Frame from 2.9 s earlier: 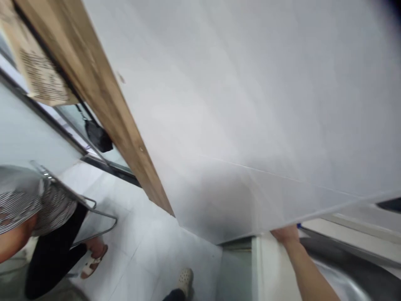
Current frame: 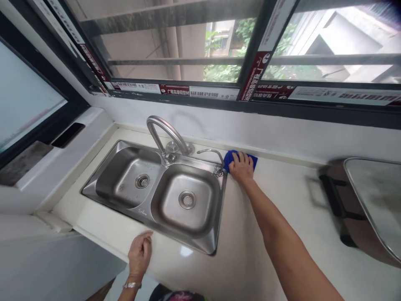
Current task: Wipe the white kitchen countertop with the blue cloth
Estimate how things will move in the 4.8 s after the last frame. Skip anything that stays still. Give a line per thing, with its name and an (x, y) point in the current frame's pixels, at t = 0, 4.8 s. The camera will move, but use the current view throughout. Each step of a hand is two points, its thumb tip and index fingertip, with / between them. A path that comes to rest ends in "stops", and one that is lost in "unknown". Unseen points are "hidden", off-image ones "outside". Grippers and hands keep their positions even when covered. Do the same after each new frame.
blue cloth: (241, 162) (263, 240)
right hand: (233, 162)/(233, 152) (249, 238)/(257, 221)

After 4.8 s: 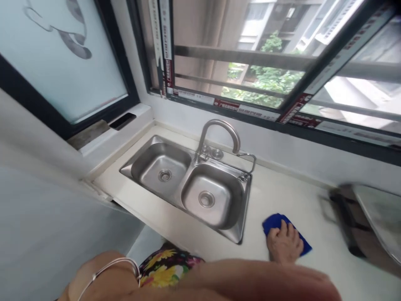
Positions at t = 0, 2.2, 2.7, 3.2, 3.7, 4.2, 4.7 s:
blue cloth: (286, 234) (288, 216) (287, 201) (264, 177) (262, 189) (257, 238) (302, 300)
right hand: (274, 232)/(280, 220) (281, 214)/(289, 207) (280, 197)/(288, 191) (256, 173)/(262, 167) (255, 189)/(258, 180) (247, 239)/(249, 223) (293, 300)/(294, 277)

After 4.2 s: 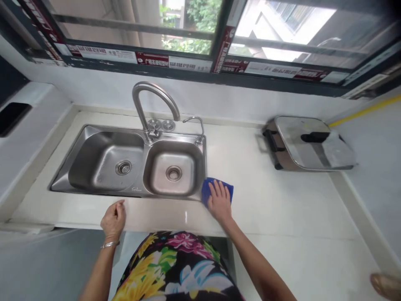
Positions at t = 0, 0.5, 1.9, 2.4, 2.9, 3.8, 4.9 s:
blue cloth: (217, 192) (252, 220) (323, 185) (286, 197) (239, 202) (260, 238) (282, 295)
left hand: (119, 205)/(122, 201) (162, 206)/(163, 201) (175, 201)/(175, 201) (173, 204)/(175, 203) (172, 206)/(176, 204) (175, 203)/(177, 201) (211, 245)/(216, 247)
right hand: (210, 197)/(209, 183) (247, 223)/(246, 207) (315, 178)/(322, 176) (275, 192)/(285, 185) (231, 202)/(237, 190) (253, 235)/(261, 226) (271, 283)/(290, 284)

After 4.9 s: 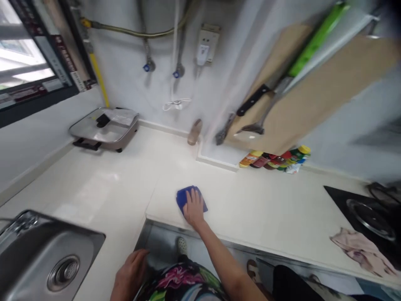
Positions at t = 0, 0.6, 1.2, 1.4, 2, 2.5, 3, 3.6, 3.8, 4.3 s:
blue cloth: (191, 201) (257, 212) (260, 199) (250, 191) (191, 189) (193, 184) (181, 161) (188, 150) (187, 152) (172, 183)
left hand: (143, 260)/(149, 252) (183, 199)/(182, 195) (181, 190)/(181, 189) (180, 191)/(181, 190) (181, 188)/(184, 183) (197, 195)/(201, 183) (187, 165)/(186, 157) (193, 152)/(193, 147) (194, 156)/(193, 149) (175, 192)/(181, 180)
right hand: (186, 205)/(187, 192) (251, 212)/(255, 202) (255, 195)/(262, 191) (244, 188)/(251, 184) (196, 192)/(197, 182) (219, 218)/(223, 207) stops

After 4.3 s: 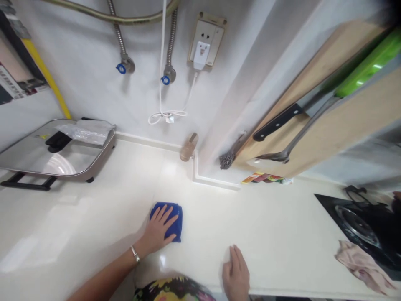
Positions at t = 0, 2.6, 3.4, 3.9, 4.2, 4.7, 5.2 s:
blue cloth: (167, 222) (125, 204) (209, 228) (185, 236) (178, 233) (223, 238) (225, 239)
left hand: (172, 234)/(178, 217) (136, 207)/(131, 194) (218, 244)/(220, 225) (188, 248)/(198, 235) (181, 244)/(190, 229) (230, 256)/(237, 238) (184, 214)/(187, 200)
right hand: (230, 263)/(232, 248) (228, 266)/(233, 249) (232, 262)/(234, 246) (232, 260)/(234, 245) (233, 261)/(235, 246) (245, 262)/(247, 250) (215, 235)/(219, 222)

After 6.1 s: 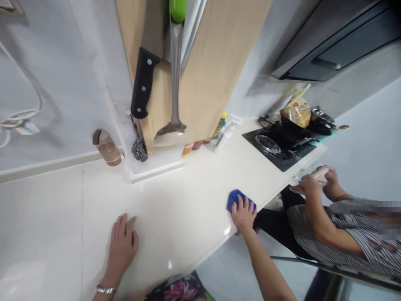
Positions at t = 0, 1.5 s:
blue cloth: (241, 205) (179, 208)
right hand: (235, 204)/(240, 196) (171, 213)/(172, 198)

